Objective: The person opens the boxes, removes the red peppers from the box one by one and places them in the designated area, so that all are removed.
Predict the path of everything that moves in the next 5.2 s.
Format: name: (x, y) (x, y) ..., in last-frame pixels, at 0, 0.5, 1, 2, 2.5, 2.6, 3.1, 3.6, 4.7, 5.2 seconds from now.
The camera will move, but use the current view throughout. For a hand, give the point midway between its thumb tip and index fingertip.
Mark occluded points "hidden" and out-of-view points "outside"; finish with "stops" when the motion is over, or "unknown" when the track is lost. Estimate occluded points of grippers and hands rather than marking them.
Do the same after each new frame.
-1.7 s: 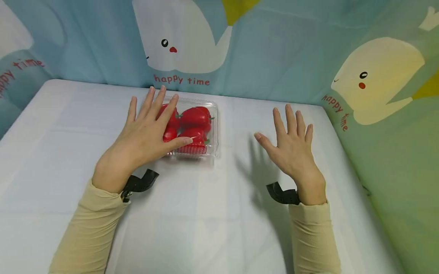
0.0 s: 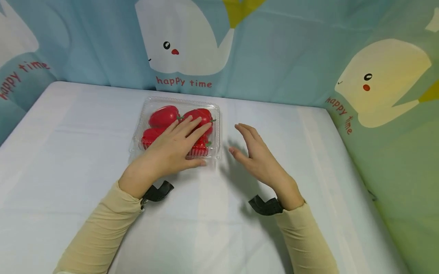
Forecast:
left hand: (215, 144) (215, 147) (217, 147) (218, 146) (219, 146) (219, 146) (219, 144) (217, 144) (225, 150) (224, 150)
right hand: (241, 138) (228, 145) stops

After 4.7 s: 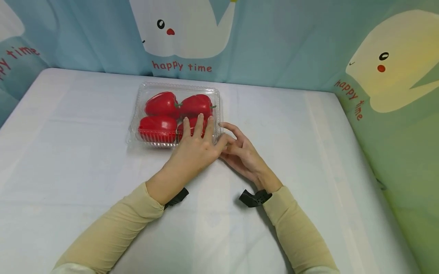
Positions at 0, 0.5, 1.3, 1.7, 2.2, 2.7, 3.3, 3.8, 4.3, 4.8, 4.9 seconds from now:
clear plastic clamshell box: (176, 117) (176, 117) (176, 117) (177, 116) (181, 115) (183, 115) (186, 118) (187, 118) (185, 120) (183, 129) (182, 131)
left hand: (225, 140) (225, 140) (223, 137) (197, 131) (184, 126) (181, 117) (177, 120) (164, 109) (141, 69) (153, 79) (157, 82)

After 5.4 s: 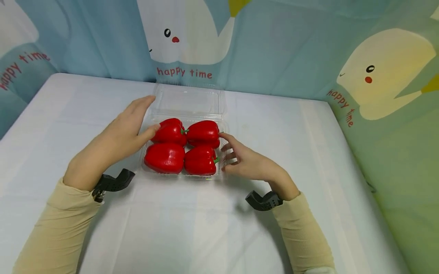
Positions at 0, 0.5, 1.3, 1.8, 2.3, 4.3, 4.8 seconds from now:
red bell pepper: (200, 161) (200, 161) (200, 161) (200, 161) (199, 158) (200, 153) (204, 151)
left hand: (166, 113) (166, 149) stops
right hand: (227, 150) (227, 149) (229, 142) (201, 157) (200, 159) (206, 156) (209, 152)

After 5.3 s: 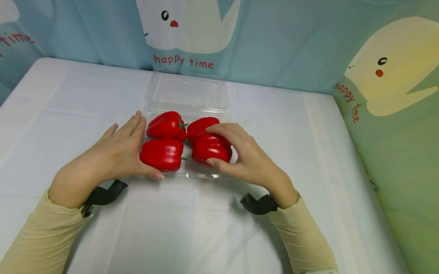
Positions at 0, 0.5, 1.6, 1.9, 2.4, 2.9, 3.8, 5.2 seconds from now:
red bell pepper: (212, 149) (217, 147) (252, 124) (259, 123) (259, 128) stops
right hand: (216, 147) (220, 146) (259, 121) (265, 119) (265, 124) (265, 125) (257, 121) (211, 139)

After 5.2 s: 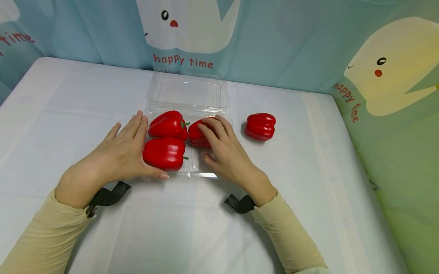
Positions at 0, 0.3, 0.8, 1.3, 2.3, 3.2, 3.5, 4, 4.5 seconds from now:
red bell pepper: (206, 133) (206, 133) (207, 135) (207, 134) (214, 125) (236, 116) (247, 113) (266, 111) (281, 112)
right hand: (211, 139) (210, 138) (207, 137) (207, 135) (217, 125) (236, 116) (247, 113) (267, 112) (282, 110)

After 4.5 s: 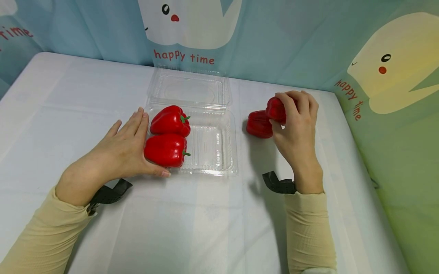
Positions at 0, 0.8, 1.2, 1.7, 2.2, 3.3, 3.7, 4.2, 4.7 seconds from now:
red bell pepper: (283, 110) (302, 116) (303, 120) (300, 126) stops
right hand: (284, 107) (305, 113) (304, 117) (300, 126) (299, 125) (299, 117) (282, 111) (251, 116) (213, 132)

